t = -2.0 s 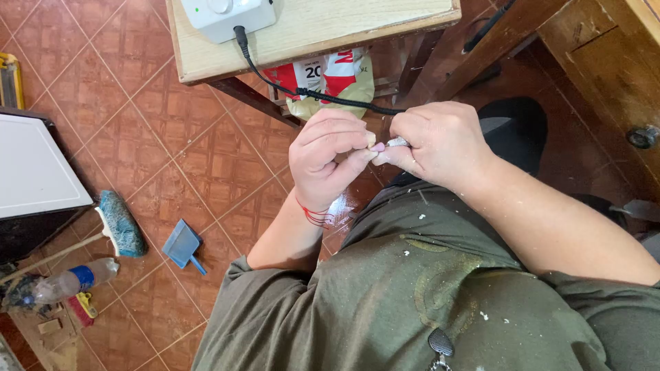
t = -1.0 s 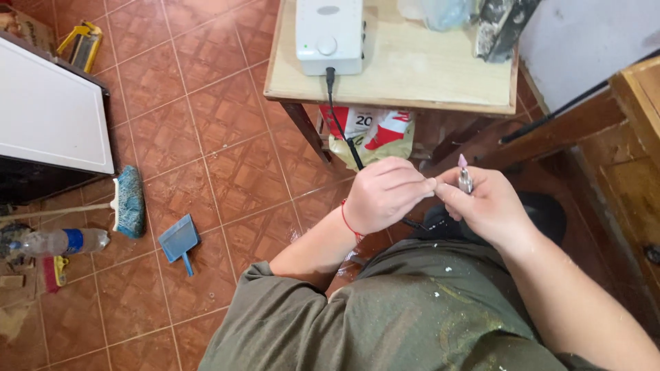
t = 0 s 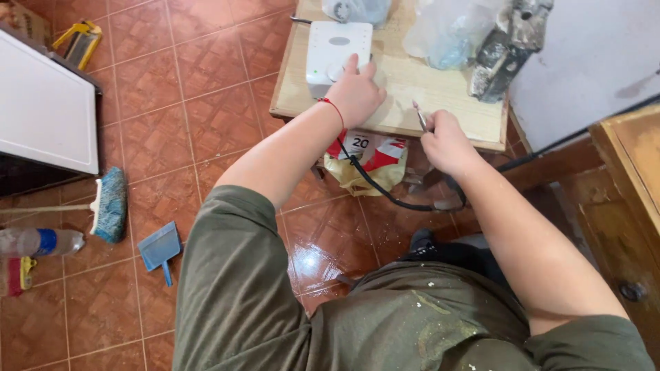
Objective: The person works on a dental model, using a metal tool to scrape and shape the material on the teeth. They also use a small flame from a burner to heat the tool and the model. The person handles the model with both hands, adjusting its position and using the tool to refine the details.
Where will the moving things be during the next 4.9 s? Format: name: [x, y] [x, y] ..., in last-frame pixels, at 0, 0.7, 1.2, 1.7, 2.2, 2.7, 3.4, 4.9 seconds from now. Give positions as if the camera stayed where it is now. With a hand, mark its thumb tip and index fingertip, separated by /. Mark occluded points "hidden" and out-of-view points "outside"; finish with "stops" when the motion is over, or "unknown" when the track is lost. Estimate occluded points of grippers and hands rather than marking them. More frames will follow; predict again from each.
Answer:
black rotary handpiece with pink bit: [425, 125] [503, 131] stops
left hand: [366, 102]/[373, 96] [391, 111]/[387, 109] [527, 231]/[533, 231] outside outside outside outside outside
right hand: [433, 140]/[436, 138] [429, 143]/[440, 157] [599, 292]/[607, 250] unknown

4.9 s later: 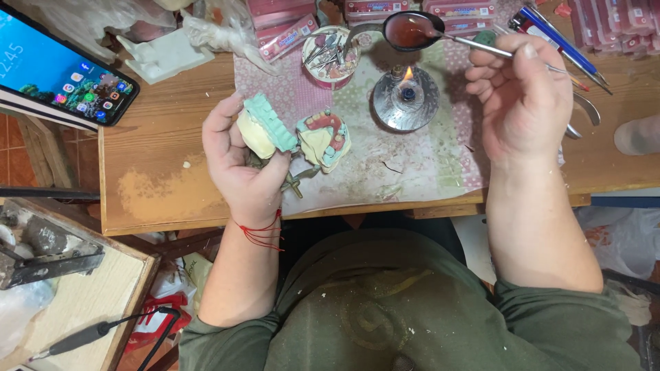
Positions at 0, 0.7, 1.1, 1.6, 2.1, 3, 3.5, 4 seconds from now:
dental model on hinged articulator: [292, 139] [288, 143] [284, 144] [274, 145] [274, 141] [274, 141] [298, 148] [292, 154]
metal wax spatula: [497, 52] [477, 96] [460, 122] [375, 173] [376, 170] [425, 149] [473, 105] [476, 106]
left hand: [285, 147]/[235, 103] [279, 147]/[228, 104] [275, 151]/[224, 107] [270, 143]/[221, 101] [266, 142]/[218, 99] [265, 143]/[215, 101] [293, 157]/[265, 104] [283, 150]/[248, 102]
right hand: [520, 47]/[502, 43] [500, 89]/[481, 89] [485, 110]/[468, 115] [414, 174]/[401, 167] [411, 174]/[402, 166] [462, 143]/[450, 140] [506, 98]/[479, 95] [502, 101]/[478, 100]

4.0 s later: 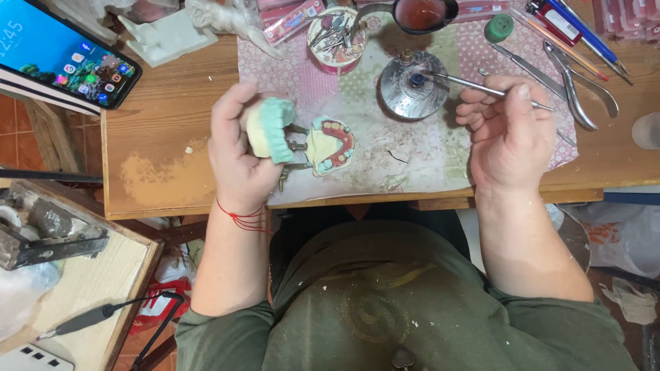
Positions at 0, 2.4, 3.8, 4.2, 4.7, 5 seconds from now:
small artificial tooth: [189, 149] hidden [340, 225] [341, 163] [335, 163] [334, 163]
metal wax spatula: [491, 91] [484, 111] stops
left hand: [288, 135]/[252, 84] [192, 148]/[193, 159] [342, 224]/[326, 227] [210, 160]/[187, 153] [285, 168]/[237, 99] [285, 167]/[238, 100]
right hand: [519, 86]/[493, 86] [520, 114]/[508, 107] [339, 213]/[342, 219] [345, 162]/[341, 159] [343, 167]/[335, 159] [343, 167]/[334, 159]

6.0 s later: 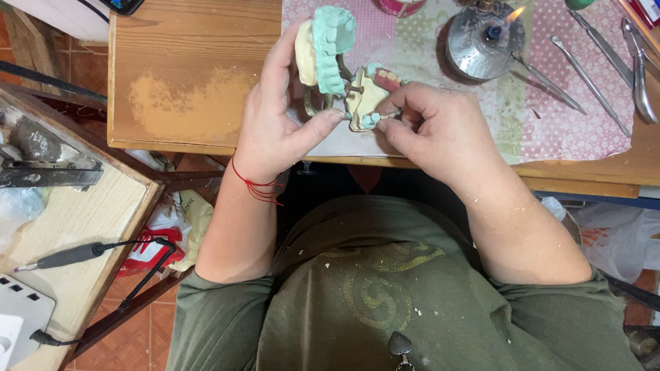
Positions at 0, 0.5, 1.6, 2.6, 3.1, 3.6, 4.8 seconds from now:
dental model on hinged articulator: [344, 75] [343, 75] [342, 77] [345, 75] [345, 77] [345, 80] outside
left hand: [342, 111]/[299, 26] [339, 110]/[300, 28] [340, 111]/[303, 30] [341, 110]/[304, 29] [340, 110]/[301, 29] [340, 114]/[301, 33] outside
right hand: [385, 124]/[383, 119] [383, 122]/[382, 119] [381, 124]/[379, 118] [381, 124]/[375, 116] [569, 6]/[564, 32] outside [155, 174]/[140, 84]

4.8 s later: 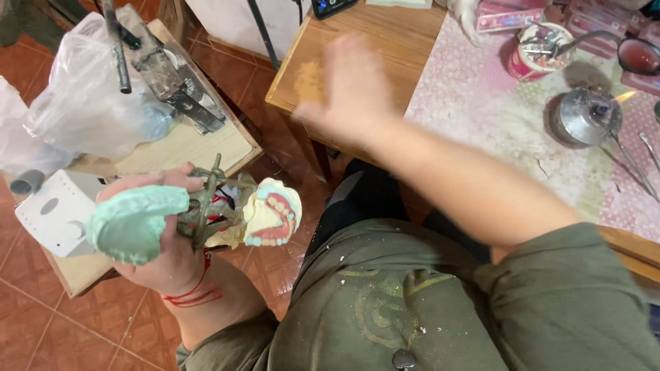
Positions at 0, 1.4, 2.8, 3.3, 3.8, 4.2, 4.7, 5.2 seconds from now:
dental model on hinged articulator: [196, 214] [501, 147] [540, 119] [520, 120] [518, 114] [513, 113] [511, 117] [510, 112]
metal wax spatula: [635, 167] [635, 167] [635, 167] [658, 152] outside outside stops
left hand: [170, 201]/[152, 178] [499, 102]/[493, 104] [513, 156]/[510, 101] [509, 157]/[488, 118] [499, 163]/[490, 105] [489, 163]/[491, 108] [490, 161]/[476, 124] [495, 154]/[474, 127]
right hand: [295, 125]/[317, 59] [513, 203]/[526, 100] [570, 166]/[609, 125] [659, 175]/[659, 158] outside outside stops

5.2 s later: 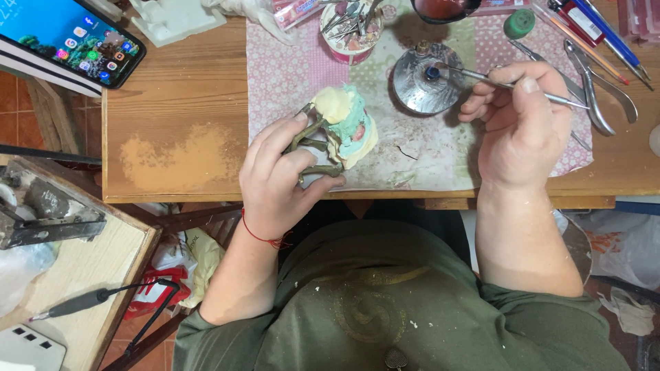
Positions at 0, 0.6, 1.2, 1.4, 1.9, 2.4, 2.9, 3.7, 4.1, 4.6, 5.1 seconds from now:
metal wax spatula: [516, 88] [513, 88] [514, 88] [514, 88] [515, 87] [519, 88] [521, 87] [513, 89] [507, 99] [426, 173] [426, 170]
right hand: [523, 81]/[498, 79] [521, 80]/[498, 80] [522, 80]/[499, 80] [523, 79]/[499, 80] [524, 79]/[501, 80] [526, 78]/[506, 82] [533, 77]/[510, 84] [526, 80]/[503, 85] [517, 90]/[493, 93] [435, 178]/[418, 169] [436, 174]/[418, 168]

